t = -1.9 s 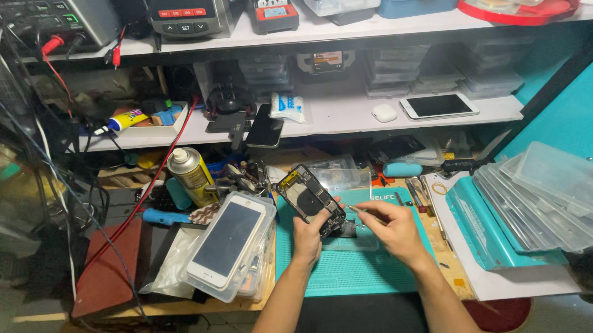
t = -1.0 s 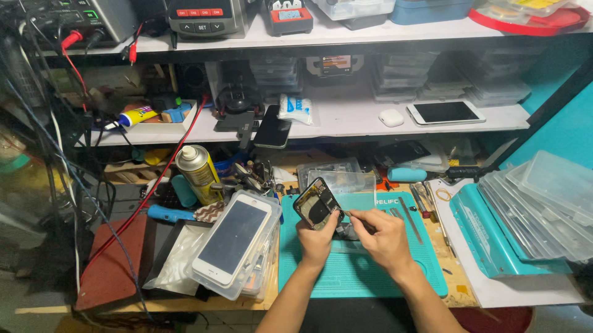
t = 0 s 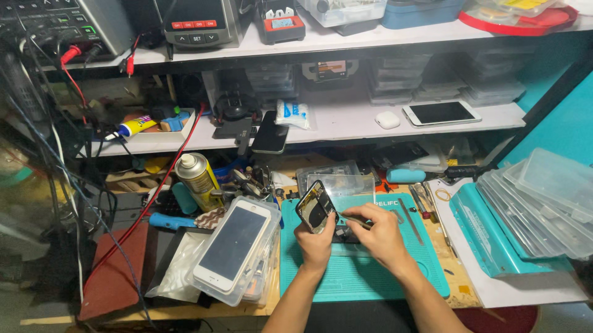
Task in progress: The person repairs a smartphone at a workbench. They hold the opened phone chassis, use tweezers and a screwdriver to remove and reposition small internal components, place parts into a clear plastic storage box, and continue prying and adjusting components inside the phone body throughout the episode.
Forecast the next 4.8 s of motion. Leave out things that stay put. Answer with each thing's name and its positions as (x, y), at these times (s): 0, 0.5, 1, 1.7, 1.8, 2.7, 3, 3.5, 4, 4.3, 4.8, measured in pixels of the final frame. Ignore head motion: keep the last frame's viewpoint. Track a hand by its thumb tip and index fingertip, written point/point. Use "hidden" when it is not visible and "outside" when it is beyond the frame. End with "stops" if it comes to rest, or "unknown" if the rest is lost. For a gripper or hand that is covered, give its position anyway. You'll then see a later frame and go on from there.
thin brass-handled pry tool: (359, 220) (357, 220) (358, 219) (364, 219) (372, 218) (364, 221) (365, 220) (365, 221) (366, 222) (360, 222) (356, 219)
right hand: (348, 221)/(346, 211) (346, 222)/(346, 208) (350, 217)/(345, 215) (358, 221)/(357, 212) (364, 219)/(367, 215) (357, 222)/(355, 216) (360, 222)/(358, 215) (358, 222)/(356, 216) (357, 222)/(355, 215) (350, 221)/(353, 216) (346, 219)/(347, 211)

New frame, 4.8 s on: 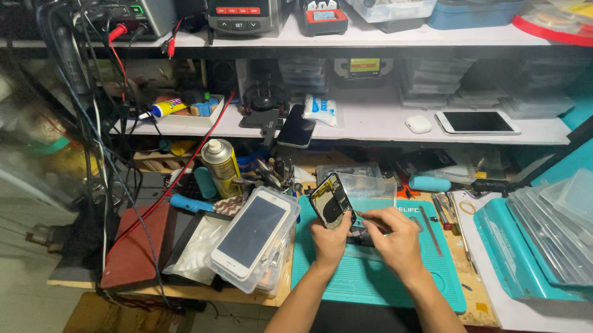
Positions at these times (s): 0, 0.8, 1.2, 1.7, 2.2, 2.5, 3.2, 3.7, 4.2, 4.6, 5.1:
opened smartphone chassis: (332, 202) (328, 202) (328, 202) (330, 202) (331, 201) (333, 202) (339, 206) (339, 203) (329, 214) (327, 217) (330, 203)
thin brass-handled pry tool: (375, 222) (373, 223) (380, 224) (392, 225) (390, 222) (391, 216) (410, 239) stops
silver metal tweezers: hidden hidden hidden hidden hidden hidden (401, 252) (395, 236) (400, 220) (374, 234) (367, 223)
left hand: (350, 213)/(349, 213) (346, 213)/(345, 211) (348, 214)/(345, 212) (346, 215)/(353, 208) (348, 213)/(356, 207) (350, 212)/(356, 207) (351, 219)/(355, 212) (345, 212)/(347, 205) (337, 219)/(338, 212) (339, 225)/(340, 218) (345, 210)/(339, 205)
right hand: (365, 221)/(366, 213) (365, 221)/(362, 221) (371, 224)/(371, 216) (384, 225)/(383, 216) (383, 223)/(381, 213) (387, 219)/(386, 208) (413, 231)/(419, 226) (399, 257)/(404, 248) (401, 228)/(400, 210) (368, 241)/(363, 240) (368, 227)/(364, 223)

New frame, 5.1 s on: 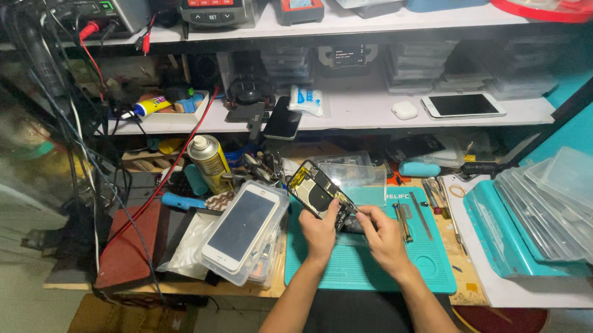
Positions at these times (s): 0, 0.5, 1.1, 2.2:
silver metal tweezers: (358, 212) (351, 212) (346, 212) (373, 213)
right hand: (359, 216)/(355, 212) (355, 218)/(352, 217) (349, 219)/(353, 214) (372, 216)/(372, 205)

